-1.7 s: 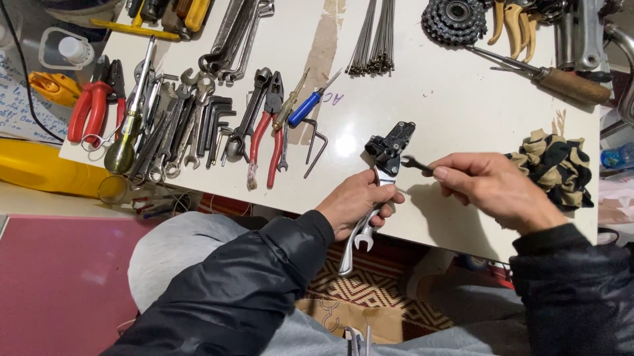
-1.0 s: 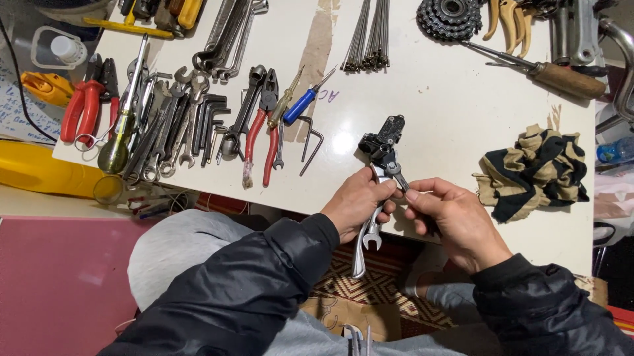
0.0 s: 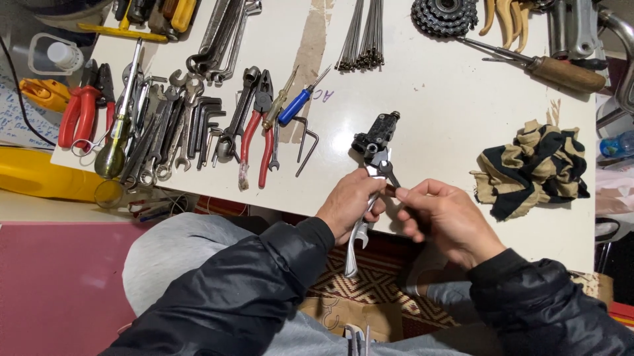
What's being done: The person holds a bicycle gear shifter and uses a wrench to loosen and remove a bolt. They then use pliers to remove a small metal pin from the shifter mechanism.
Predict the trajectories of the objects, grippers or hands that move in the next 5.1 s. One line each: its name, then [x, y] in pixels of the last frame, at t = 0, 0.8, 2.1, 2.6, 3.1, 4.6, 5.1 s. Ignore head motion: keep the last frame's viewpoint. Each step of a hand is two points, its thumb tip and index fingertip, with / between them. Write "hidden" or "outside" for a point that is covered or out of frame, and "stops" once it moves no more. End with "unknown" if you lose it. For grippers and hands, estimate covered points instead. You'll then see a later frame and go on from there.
small dark open-end wrench: [401, 192] [424, 165] [403, 203] [424, 169] [410, 198] [414, 191] [400, 207]
left hand: [384, 182]/[383, 182] [389, 186]/[386, 188] [394, 186]/[389, 184] [391, 185]/[386, 186] [393, 188]/[389, 183] [392, 194]/[390, 187] [393, 193]/[389, 189]
right hand: [398, 190]/[406, 201] [421, 167]/[425, 168] [398, 187]/[396, 199] [423, 168]/[427, 185] [405, 188]/[400, 197] [412, 194]/[411, 185] [393, 195]/[396, 197]

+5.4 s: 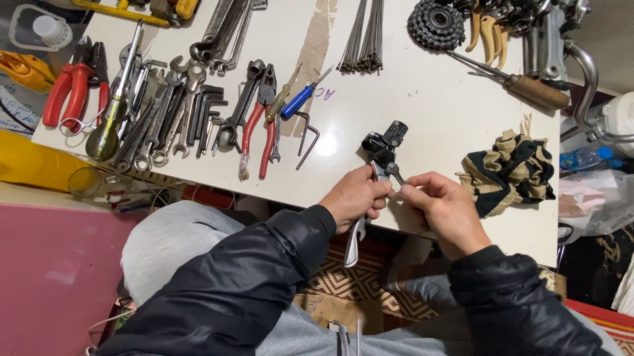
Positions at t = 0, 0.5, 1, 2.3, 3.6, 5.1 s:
small dark open-end wrench: [408, 190] [420, 177] [403, 200] [423, 176] [422, 169] [426, 170]
right hand: [404, 189]/[405, 188] [424, 180]/[415, 176] [401, 187]/[397, 188] [422, 177]/[416, 180] [422, 169]/[415, 175] [431, 172]/[422, 172]

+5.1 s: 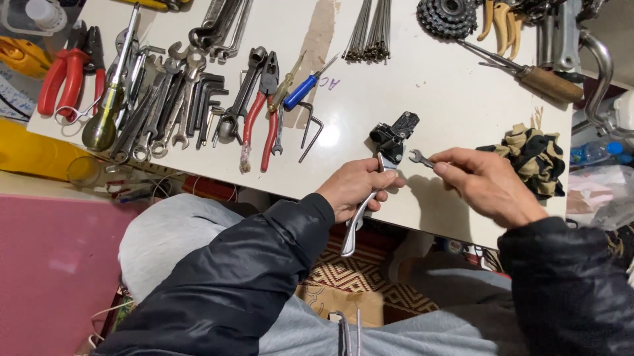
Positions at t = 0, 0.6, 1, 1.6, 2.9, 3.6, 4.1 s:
small dark open-end wrench: [435, 166] [405, 191] [424, 160] [416, 188] [419, 187] [401, 195] [402, 194]
right hand: [440, 168]/[430, 167] [403, 179]/[400, 181] [435, 159]/[421, 157] [412, 178]/[405, 184] [413, 184]/[408, 183] [399, 174]/[389, 189] [399, 173]/[388, 192]

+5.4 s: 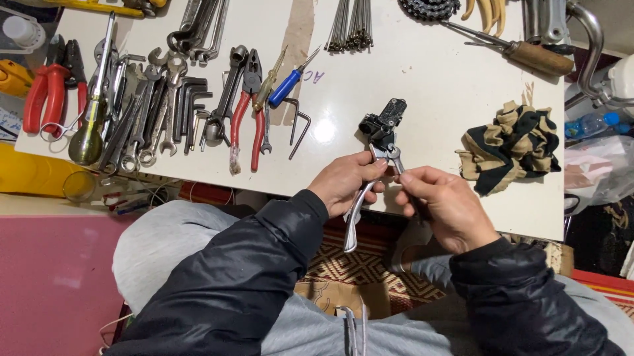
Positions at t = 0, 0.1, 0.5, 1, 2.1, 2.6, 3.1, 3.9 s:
small dark open-end wrench: [404, 180] [403, 182] [388, 185] [419, 153] [413, 169] [427, 167] [398, 185] [422, 149]
right hand: [401, 176]/[396, 179] [399, 175]/[395, 180] [384, 170]/[379, 180] [423, 153]/[419, 152] [412, 168]/[407, 174] [425, 161]/[418, 167] [396, 175]/[390, 179] [426, 153]/[420, 149]

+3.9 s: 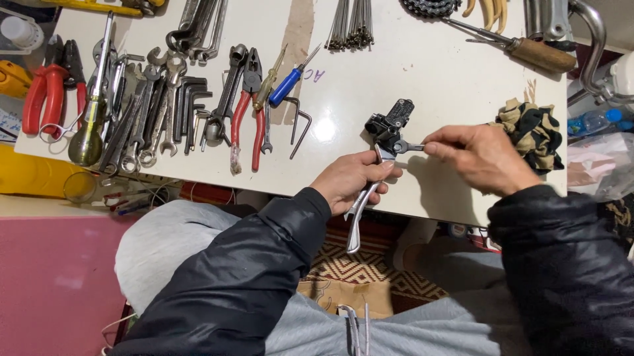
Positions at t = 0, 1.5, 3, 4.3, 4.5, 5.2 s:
small dark open-end wrench: [425, 147] [430, 141] [401, 144] stops
right hand: [430, 151]/[423, 147] [439, 148]/[428, 136] [398, 146]/[399, 143] [397, 144]/[398, 143] [397, 146]/[395, 143] [395, 145]/[401, 143]

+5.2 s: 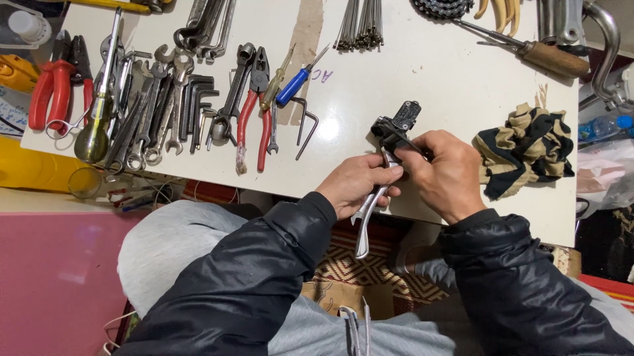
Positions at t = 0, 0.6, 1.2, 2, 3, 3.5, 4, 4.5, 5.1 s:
black gear shifter with silver lever: [388, 149] [388, 149] [388, 150] [388, 149] [389, 148] [388, 148] [389, 147] [391, 148] [395, 128]
small dark open-end wrench: [409, 144] [409, 144] [407, 147] [405, 144] [406, 147] [407, 148] [406, 143] [429, 124] [433, 138]
silver open-end wrench: [357, 214] [356, 214] [356, 214] [356, 214] [357, 214] [356, 213] [357, 213] [358, 213] [369, 200]
left hand: [406, 169]/[402, 167] [405, 169]/[401, 169] [404, 168]/[401, 168] [404, 168]/[402, 167] [404, 168]/[401, 167] [399, 171]/[398, 165] [404, 168]/[400, 167] [404, 167]/[400, 164] [411, 143]/[394, 143]
right hand: [403, 150]/[408, 147] [405, 150]/[409, 149] [406, 152]/[409, 148] [405, 150]/[403, 146] [399, 150]/[410, 151] [397, 152]/[410, 143] [404, 149]/[406, 140] [422, 137]/[422, 126] [426, 147]/[433, 138]

